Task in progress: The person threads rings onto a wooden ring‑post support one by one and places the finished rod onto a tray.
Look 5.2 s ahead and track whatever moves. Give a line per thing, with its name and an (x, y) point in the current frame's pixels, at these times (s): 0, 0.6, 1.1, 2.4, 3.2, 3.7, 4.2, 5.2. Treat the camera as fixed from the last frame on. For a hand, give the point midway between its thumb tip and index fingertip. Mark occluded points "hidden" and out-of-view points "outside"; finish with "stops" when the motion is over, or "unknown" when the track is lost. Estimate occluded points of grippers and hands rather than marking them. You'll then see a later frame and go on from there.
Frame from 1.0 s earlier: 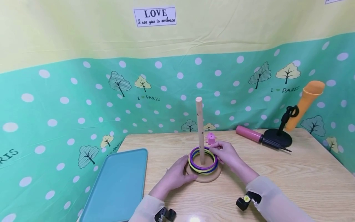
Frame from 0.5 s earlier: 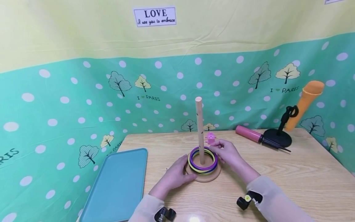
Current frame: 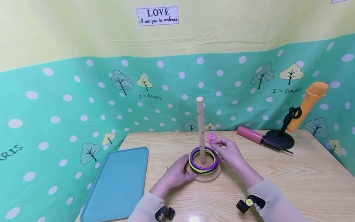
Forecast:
wooden ring post with colored rings: (202, 155) (202, 155) (202, 155) (203, 155) (202, 155) (202, 155) (194, 154) (178, 150)
teal plastic tray: (118, 182) (118, 182) (118, 182) (119, 181) (127, 178) (131, 176) (134, 177) (142, 175)
left hand: (192, 166) (186, 167) (174, 163) (141, 162) (151, 166) (152, 164) (120, 165) (116, 173)
right hand: (210, 145) (207, 142) (204, 142) (201, 143) (200, 143) (199, 143) (190, 141) (173, 137)

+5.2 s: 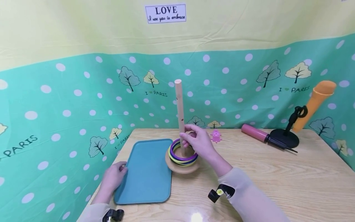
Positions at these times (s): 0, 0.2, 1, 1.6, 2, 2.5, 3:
wooden ring post with colored rings: (183, 146) (181, 146) (169, 148) (163, 149) stops
teal plastic tray: (147, 169) (152, 169) (160, 169) stops
left hand: (122, 167) (128, 166) (137, 163) stops
right hand: (178, 133) (176, 133) (163, 136) (156, 138) stops

